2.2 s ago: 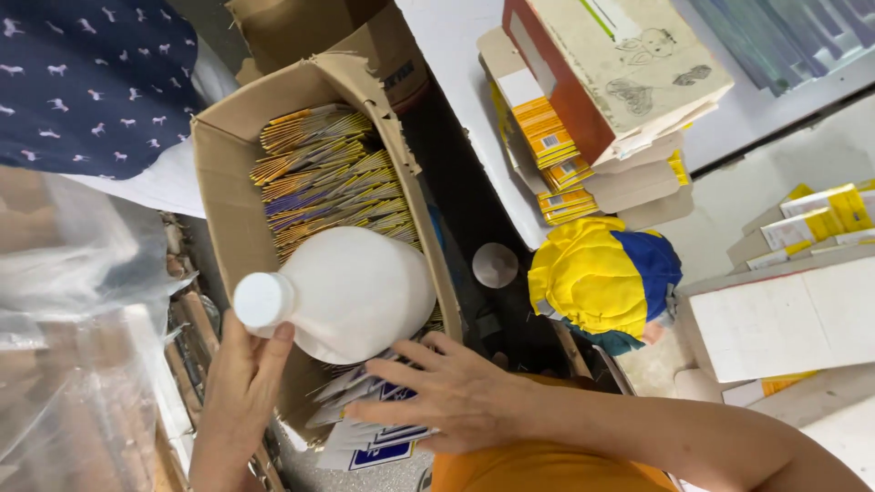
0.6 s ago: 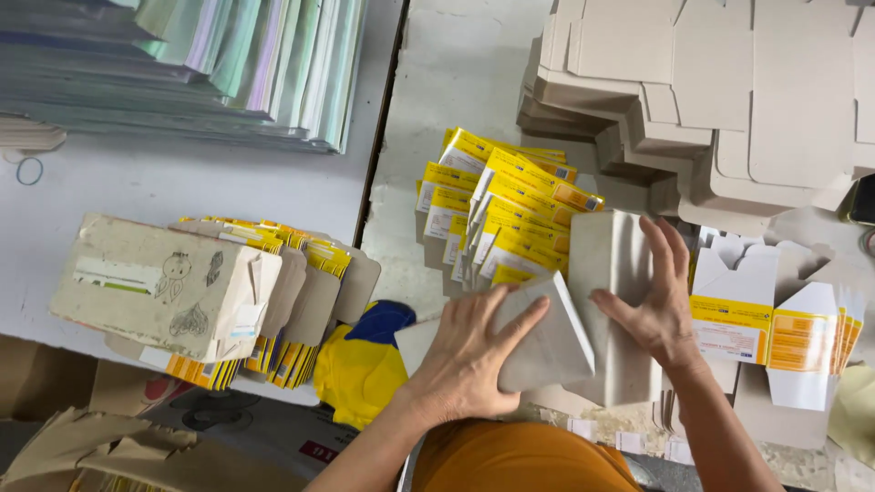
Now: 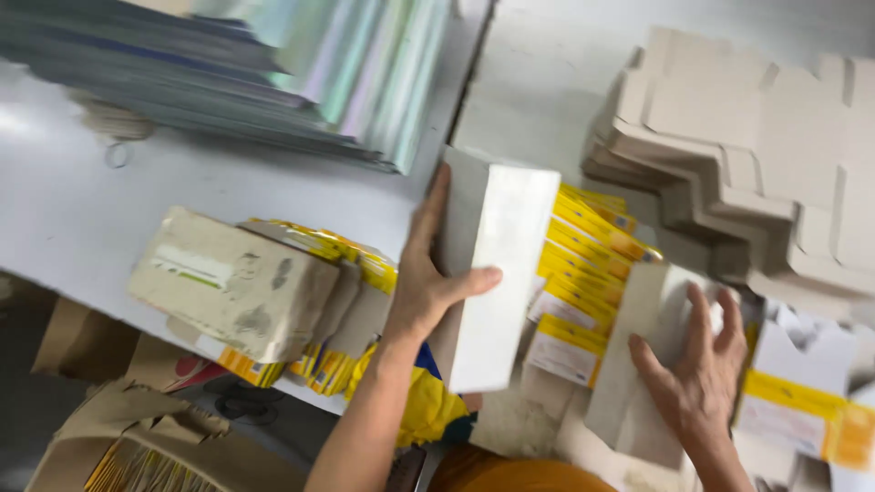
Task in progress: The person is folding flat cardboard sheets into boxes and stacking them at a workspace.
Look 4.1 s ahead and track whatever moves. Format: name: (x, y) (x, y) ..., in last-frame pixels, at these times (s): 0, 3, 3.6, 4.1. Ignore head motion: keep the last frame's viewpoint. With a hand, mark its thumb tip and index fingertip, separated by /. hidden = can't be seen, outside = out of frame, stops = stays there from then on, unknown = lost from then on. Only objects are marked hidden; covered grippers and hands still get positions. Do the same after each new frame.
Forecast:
white rectangular block: (492, 271) (126, 243) stops
white rectangular block: (654, 362) (554, 317) (489, 302) (465, 329)
stack of folded yellow cartons: (574, 321) (612, 370) (599, 365) (573, 364)
left hand: (493, 275)/(440, 165) (99, 214)/(113, 190) (514, 313)/(464, 220) (468, 336)/(418, 261)
right hand: (632, 345)/(693, 285) (626, 409)/(632, 370) (608, 366)/(622, 322) (587, 376)/(613, 304)

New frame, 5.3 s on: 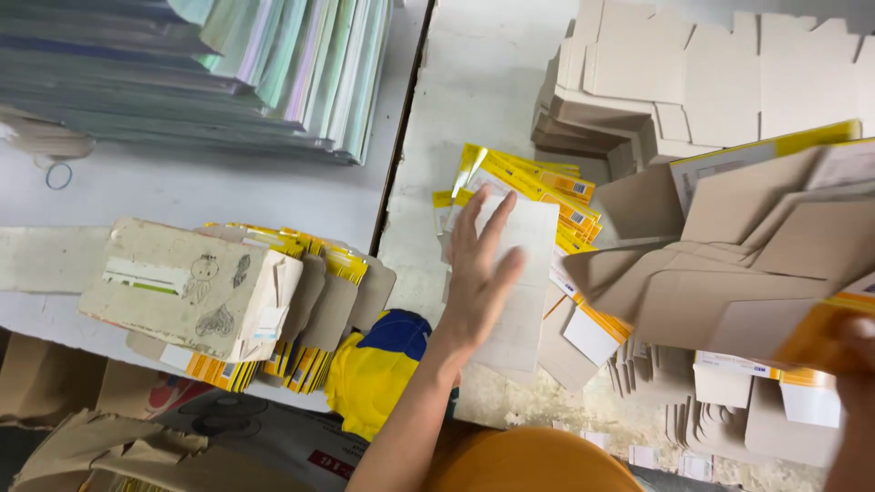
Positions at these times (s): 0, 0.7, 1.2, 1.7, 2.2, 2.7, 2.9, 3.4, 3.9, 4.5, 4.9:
white rectangular block: (509, 280) (512, 208) stops
stack of folded yellow cartons: (738, 260) (518, 305) (556, 253) (541, 230) (530, 204) (522, 210) (528, 210) (530, 229) (522, 234) (600, 252) (643, 291)
left hand: (539, 265)/(508, 201) (424, 275)/(430, 252) (566, 303)/(554, 254) (590, 297)/(588, 246) (578, 291)/(575, 243) (595, 299)/(563, 215) (599, 314)/(569, 238) (610, 333)/(584, 285) (591, 308)/(579, 283) (649, 315)/(630, 203) (686, 307)/(667, 236)
right hand: (843, 318)/(844, 310) (561, 330)/(543, 228) (526, 275)/(533, 245) (553, 245)/(534, 231) (530, 258)/(530, 217) (568, 216)/(536, 210) (550, 232)/(527, 220) (553, 224)/(534, 207) (561, 220)/(531, 218) (611, 339)/(622, 253) (665, 341)/(678, 251)

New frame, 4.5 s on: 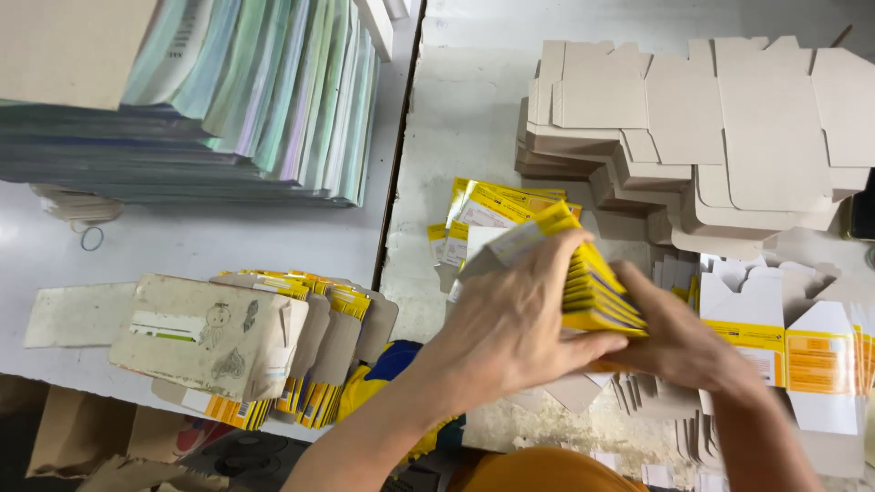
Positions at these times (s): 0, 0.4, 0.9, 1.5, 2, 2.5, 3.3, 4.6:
white rectangular block: (78, 316) (78, 316) (78, 316) (78, 316) (133, 337) (89, 288) (113, 284) (113, 284)
white rectangular block: (485, 249) (485, 249) (485, 249) hidden hidden hidden hidden (519, 284)
stack of folded yellow cartons: (567, 280) (616, 317) (355, 219) outside outside (67, 432) (107, 336) (107, 336)
stack of folded yellow cartons: (506, 208) (506, 208) hidden hidden hidden hidden hidden (626, 279)
left hand: (610, 338)/(578, 237) (650, 327)/(629, 261) (204, 376)/(168, 319) outside (76, 486)/outside (138, 413)/(129, 426) (103, 371)/(49, 406) (575, 303)/(506, 232)
right hand: (593, 362)/(599, 278) (651, 361)/(654, 273) (398, 203)/(401, 184) (92, 349)/(72, 296) (178, 363)/(123, 321) (76, 283)/(96, 260) (124, 345)/(87, 307) (637, 305)/(665, 245)

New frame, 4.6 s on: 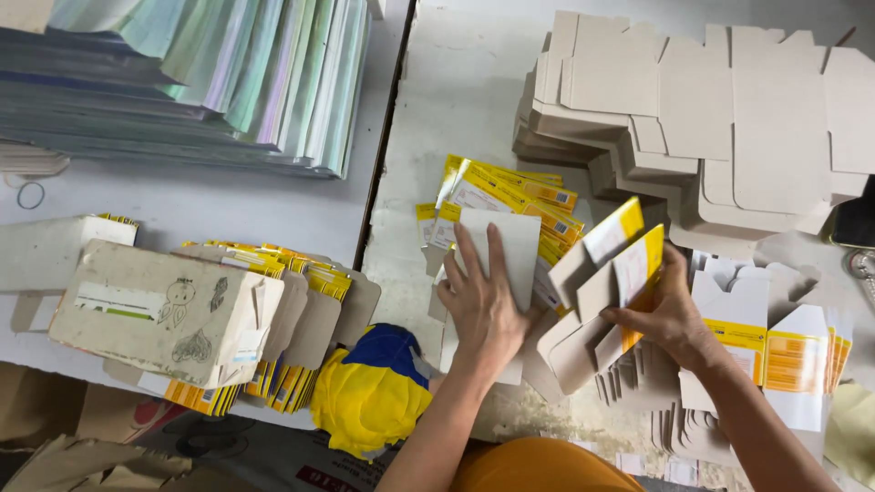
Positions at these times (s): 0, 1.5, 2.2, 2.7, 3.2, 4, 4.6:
white rectangular block: (492, 290) (405, 306) (445, 387) stops
stack of folded yellow cartons: (602, 294) (528, 333) (500, 295) (503, 306) (515, 284) (504, 250) (494, 242)
left hand: (547, 308)/(484, 231) (411, 315)/(360, 259) (344, 288)/(393, 237) (381, 305)/(420, 274) (407, 316)/(381, 254) (558, 337)/(545, 286) (583, 317)/(554, 228)
right hand: (607, 314)/(641, 255) (559, 348)/(560, 317) (535, 347)/(568, 253) (555, 269)/(525, 266) (502, 302)/(516, 269) (509, 286)/(507, 260) (511, 278)/(515, 252)

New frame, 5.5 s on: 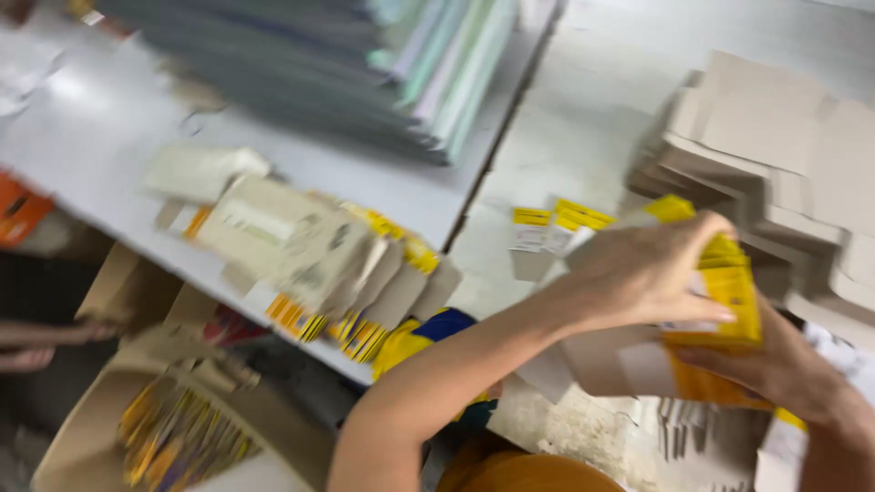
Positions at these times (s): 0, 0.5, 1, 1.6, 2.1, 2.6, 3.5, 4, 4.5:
white rectangular block: (202, 172) (202, 172) (202, 172) hidden hidden (180, 98) (218, 183) (221, 154) (221, 154)
stack of folded yellow cartons: (663, 307) (675, 252) (539, 220) (106, 192) (248, 195) (261, 194) (247, 231) (212, 199) (212, 199)
small bunch of folded yellow cartons: hidden hidden hidden hidden hidden hidden hidden (629, 239) (686, 258)
left hand: (722, 322)/(718, 237) (678, 364)/(617, 232) (496, 295)/(441, 205) (41, 228)/(47, 210) (193, 232)/(220, 212) (213, 228)/(233, 215) (265, 231)/(243, 236) (148, 173)/(137, 173) (569, 198)/(543, 169)
right hand: (690, 347)/(695, 293) (718, 269)/(719, 239) (563, 246)/(534, 188) (120, 78)/(134, 81) (250, 180)/(241, 158) (169, 102)/(155, 50) (237, 225)/(205, 159) (511, 188)/(507, 140) (703, 260)/(727, 250)

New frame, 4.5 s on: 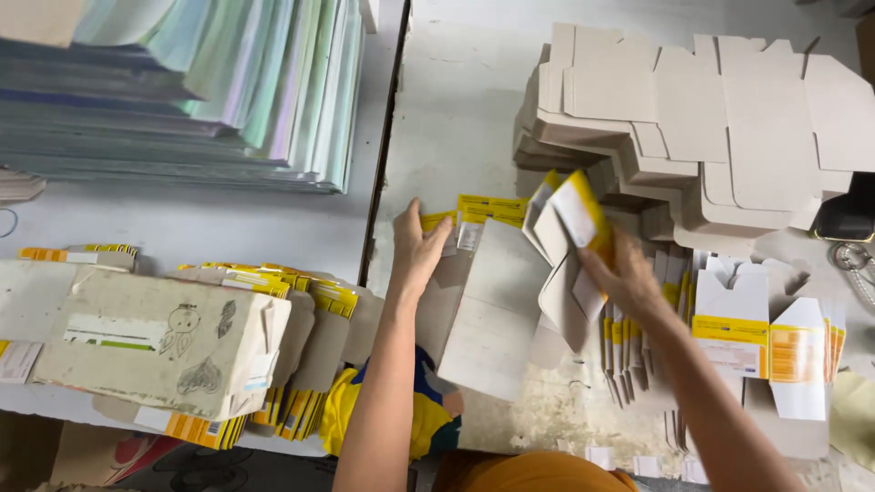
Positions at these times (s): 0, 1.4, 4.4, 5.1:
white rectangular block: (494, 309) (399, 333) (473, 295) (473, 295)
small bunch of folded yellow cartons: (569, 253) (500, 302) (527, 301) (527, 301)
unfolded yellow and white carton blank: hidden hidden (599, 371) outside
left hand: (448, 221)/(415, 198) (429, 353)/(343, 302) (544, 333)/(556, 333) (770, 485)/(733, 403)
right hand: (584, 250)/(602, 231) (488, 302)/(490, 250) unknown

